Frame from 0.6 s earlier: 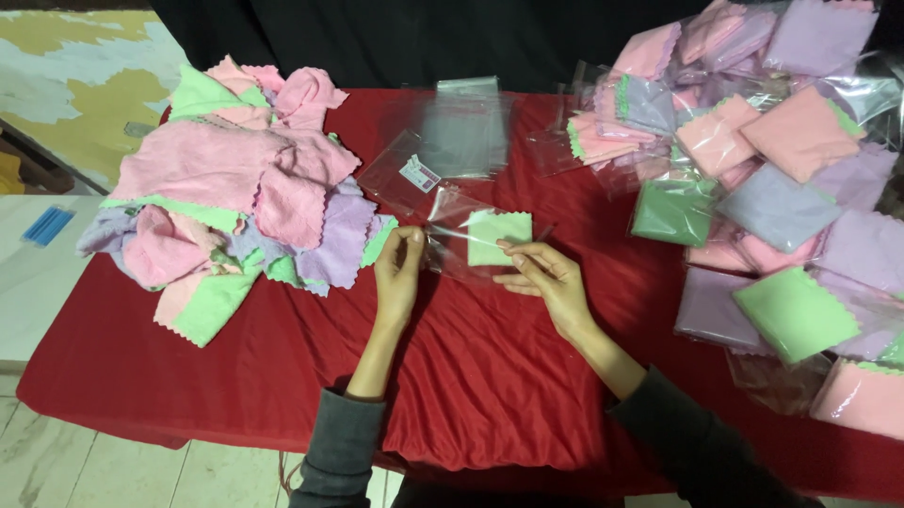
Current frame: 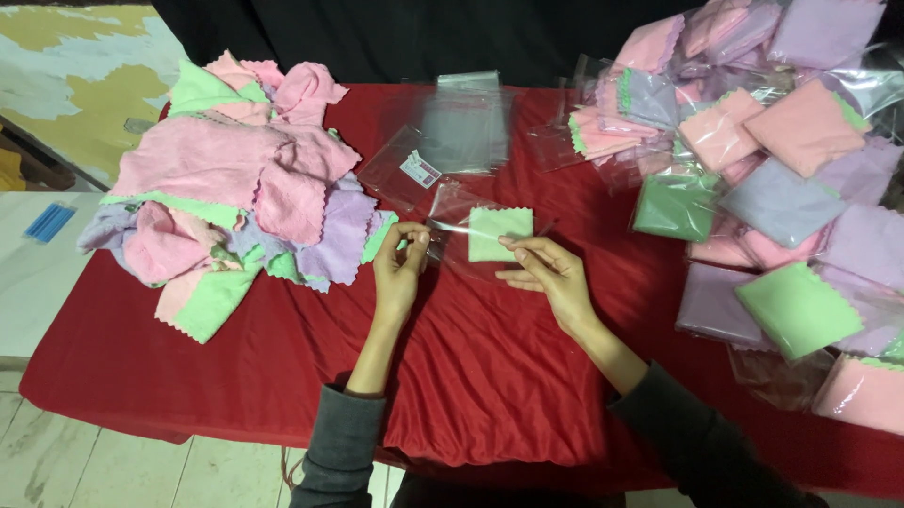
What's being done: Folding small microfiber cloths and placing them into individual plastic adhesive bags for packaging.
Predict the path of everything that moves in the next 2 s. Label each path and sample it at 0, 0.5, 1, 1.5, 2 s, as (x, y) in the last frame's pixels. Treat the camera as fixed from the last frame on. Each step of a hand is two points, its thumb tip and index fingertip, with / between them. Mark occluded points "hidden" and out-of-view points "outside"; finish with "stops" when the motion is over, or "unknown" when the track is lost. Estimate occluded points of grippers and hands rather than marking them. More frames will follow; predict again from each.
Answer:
left hand: (424, 235)/(427, 230) (433, 238)/(437, 232) (458, 261)/(463, 214) (418, 233)/(428, 209) (412, 231)/(424, 210)
right hand: (519, 249)/(510, 245) (522, 246)/(515, 241) (525, 248)/(513, 243) (539, 241)/(533, 222) (513, 250)/(524, 226)

